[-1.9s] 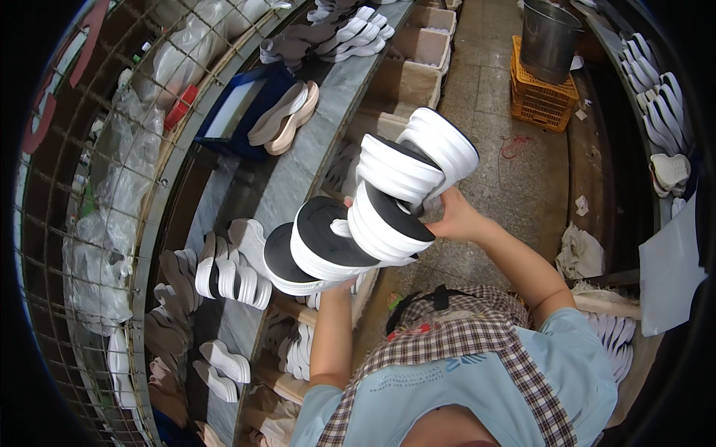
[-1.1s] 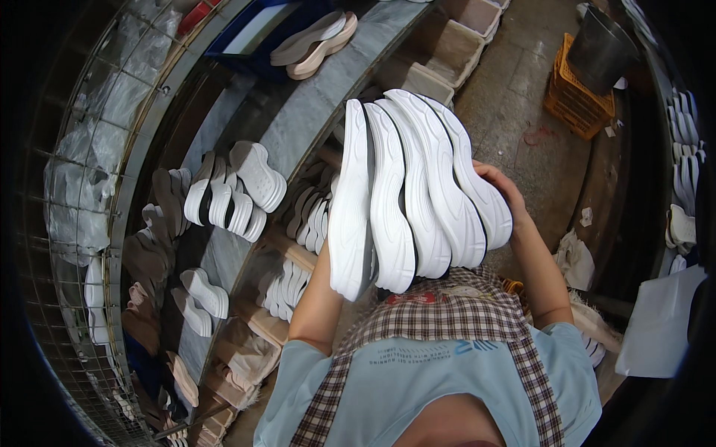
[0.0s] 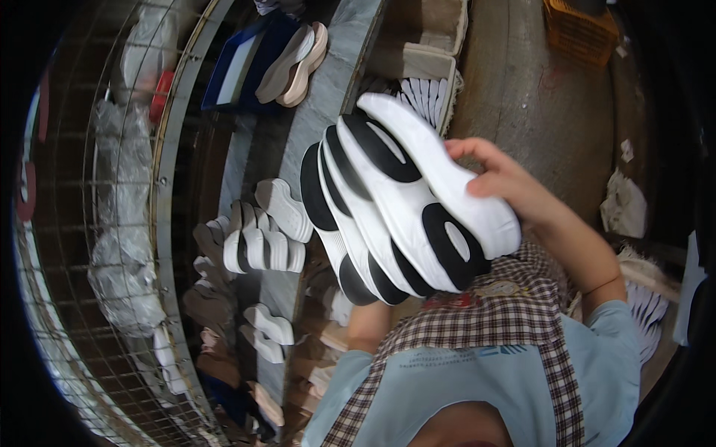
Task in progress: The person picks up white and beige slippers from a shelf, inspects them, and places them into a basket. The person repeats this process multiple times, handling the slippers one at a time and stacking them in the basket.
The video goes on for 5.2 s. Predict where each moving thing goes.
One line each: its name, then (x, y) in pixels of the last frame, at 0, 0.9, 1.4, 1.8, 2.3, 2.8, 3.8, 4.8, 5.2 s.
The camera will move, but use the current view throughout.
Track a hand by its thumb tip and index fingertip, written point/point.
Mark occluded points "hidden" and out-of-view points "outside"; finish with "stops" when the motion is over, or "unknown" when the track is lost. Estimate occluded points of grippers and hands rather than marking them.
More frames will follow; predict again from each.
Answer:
stack of five white soles with black treads: (405, 201) (428, 208) (431, 216) (433, 221) (437, 217) (436, 216) (467, 226) (400, 268) (317, 198)
left hand: (376, 179)/(405, 163) (374, 214)/(416, 200) (376, 221)/(420, 207) (371, 226)/(414, 214) (374, 214)/(401, 207) (367, 208)/(392, 216) (448, 211)/(424, 199) (359, 290)/(355, 281) (313, 226)/(296, 224)
right hand: (470, 186)/(446, 155) (522, 188)/(479, 162) (515, 199)/(475, 180) (522, 203)/(482, 180) (504, 207)/(468, 187) (512, 202)/(478, 186) (476, 197)/(468, 198) (404, 214)/(409, 215) (451, 241)/(453, 242)

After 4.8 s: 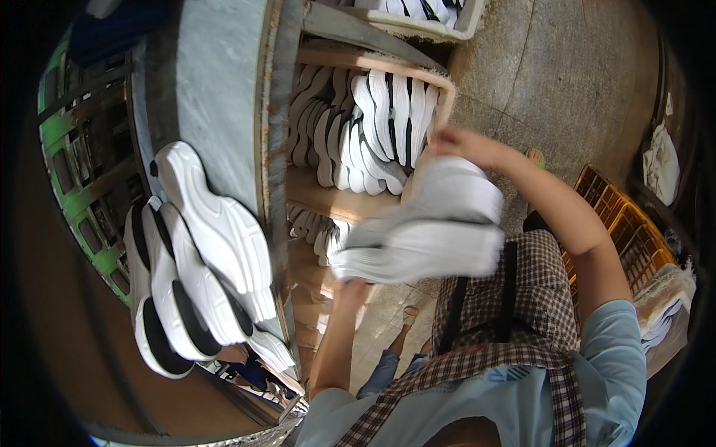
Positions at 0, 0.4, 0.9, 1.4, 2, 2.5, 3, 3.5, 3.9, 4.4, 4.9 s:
stack of five white soles with black treads: (425, 229) (277, 122) (305, 93) (310, 104) (316, 101) (330, 96) hidden hidden hidden hidden hidden
left hand: (367, 272)/(359, 253) (279, 167)/(254, 170) (293, 123)/(274, 113) (334, 138)/(320, 136) (320, 134)/(310, 138) (314, 141)/(301, 133) (365, 178)/(345, 172) (444, 268)/(429, 245) (438, 288)/(415, 277) (476, 287)/(460, 275) (488, 271)/(484, 260)
right hand: (433, 150)/(436, 144) (496, 183)/(497, 183) (499, 202)/(500, 203) (520, 195)/(521, 196) (530, 187)/(531, 187) (547, 190)/(549, 191) (550, 185)/(549, 185) (548, 142)/(550, 147) (507, 116)/(511, 119) (472, 179)/(475, 178) (481, 166)/(486, 166)

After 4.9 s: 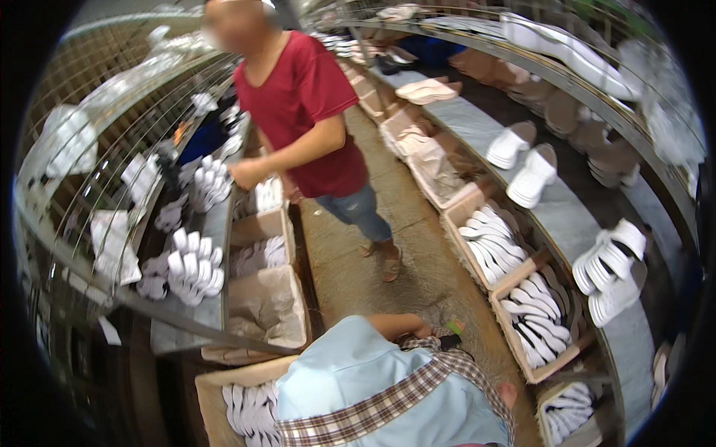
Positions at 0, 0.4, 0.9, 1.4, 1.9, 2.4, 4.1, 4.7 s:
stack of three white soles with black treads: hidden (612, 165) (612, 165) (590, 191) (557, 225) (509, 273) (514, 263) (522, 269)
left hand: (434, 344)/(432, 338) (443, 310)/(444, 297) (574, 175)/(569, 162) (593, 169)/(591, 168) (513, 261)/(510, 244) (500, 288)/(513, 270) (511, 266)/(524, 274) (502, 273)/(521, 263)
right hand: (505, 383)/(502, 384) (505, 377)/(505, 375) (517, 367)/(516, 366) (523, 326)/(523, 324) (563, 278)/(547, 261) (520, 310)/(506, 292) (504, 322)/(531, 300) (489, 318)/(533, 303)

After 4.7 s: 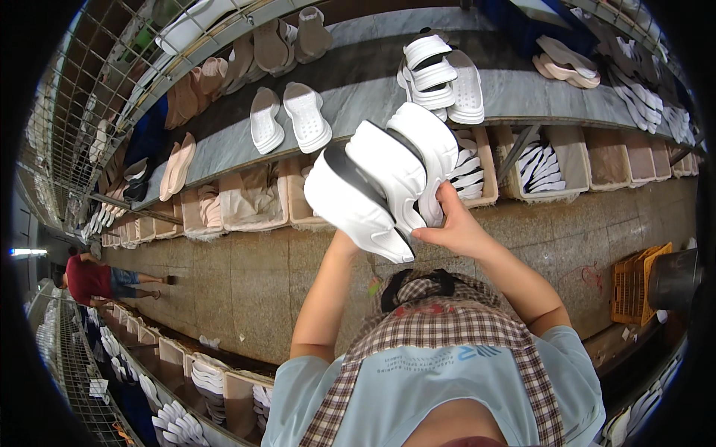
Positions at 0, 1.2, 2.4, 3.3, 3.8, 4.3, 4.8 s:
stack of three white soles with black treads: (383, 181) (392, 203) (391, 208) (382, 227) (336, 248) (370, 247) (383, 172)
small stack of white soles with black treads: (430, 63) (430, 63) (430, 63) (430, 63) (437, 67) (504, 95) (490, 251)
left hand: (375, 199)/(375, 174) (339, 217)/(369, 218) (320, 206)/(355, 208) (372, 210)/(390, 201) (308, 228)/(313, 211) (352, 241)/(367, 235) (387, 165)/(372, 150)
right hand: (415, 233)/(422, 180) (507, 182)/(460, 167) (483, 209)/(442, 200) (422, 217)/(406, 203) (439, 31)/(431, 49) (533, 82)/(512, 83) (514, 259)/(496, 246)

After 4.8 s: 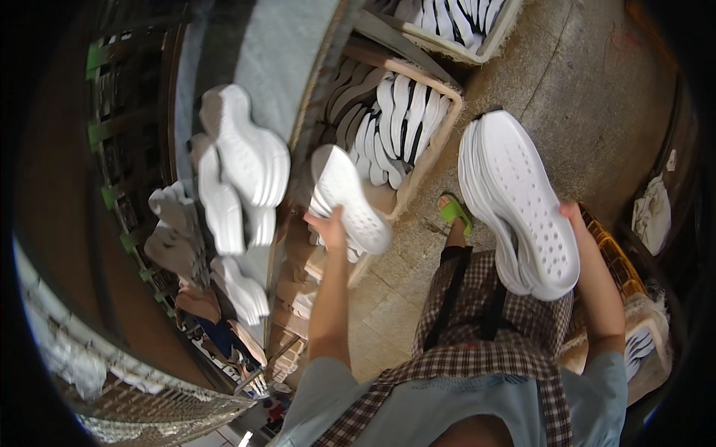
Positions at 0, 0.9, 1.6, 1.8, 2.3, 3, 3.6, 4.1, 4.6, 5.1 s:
stack of three white soles with black treads: (347, 201) (292, 113) (292, 120) (292, 120) (292, 120) hidden hidden hidden hidden hidden
small stack of white soles with black treads: (520, 203) (467, 186) (233, 114) (244, 107) (255, 100) hidden hidden hidden hidden hidden
small stack of white soles with gray treads: (161, 317) (161, 317) (161, 317) (161, 317) (161, 317) (161, 317) (161, 317) (161, 307) (161, 298) (165, 351)
left hand: (337, 205)/(314, 203) (320, 134)/(294, 122) (241, 123)/(217, 117) (255, 114)/(229, 105) (268, 121)/(246, 126) (424, 277)/(417, 255) (184, 270)/(195, 263) (182, 246)/(185, 233) (178, 251)/(179, 240) (177, 281)/(177, 271)
right hand: (560, 206)/(524, 185) (499, 201)/(482, 178) (442, 217)/(440, 190) (448, 225)/(447, 204) (453, 218)/(453, 203) (473, 231)/(472, 218) (402, 291)/(402, 279) (369, 321)/(370, 309) (311, 329)/(287, 316) (263, 317)/(247, 302)

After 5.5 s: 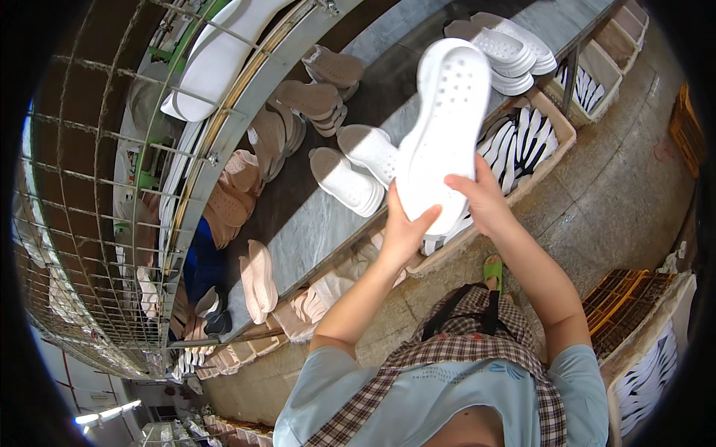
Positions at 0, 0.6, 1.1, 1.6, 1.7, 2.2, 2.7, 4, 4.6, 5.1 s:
small stack of white soles with gray treads: (442, 140) (511, 199) (487, 206) (507, 212) (518, 228) (523, 281) (522, 287) (521, 283) (535, 271) (554, 255)
stack of three white soles with gray treads: (312, 105) (327, 109) (311, 120) (428, 193) (443, 201) (476, 245) (477, 253) (474, 243) (444, 259) (453, 242)
left hand: (438, 208)/(403, 172) (313, 104)/(323, 109) (295, 119)/(311, 111) (419, 239)/(437, 198) (427, 242)/(447, 202) (466, 231)/(496, 227) (471, 236)/(505, 239) (465, 231)/(499, 231) unknown
right hand: (450, 174)/(454, 149) (512, 239)/(521, 210) (487, 237)/(499, 214) (489, 243)/(514, 221) (513, 250)/(524, 229) (551, 277)/(527, 250) (554, 277)/(526, 257) (553, 274)/(524, 254) (520, 317)/(552, 265) (513, 301)/(547, 247)

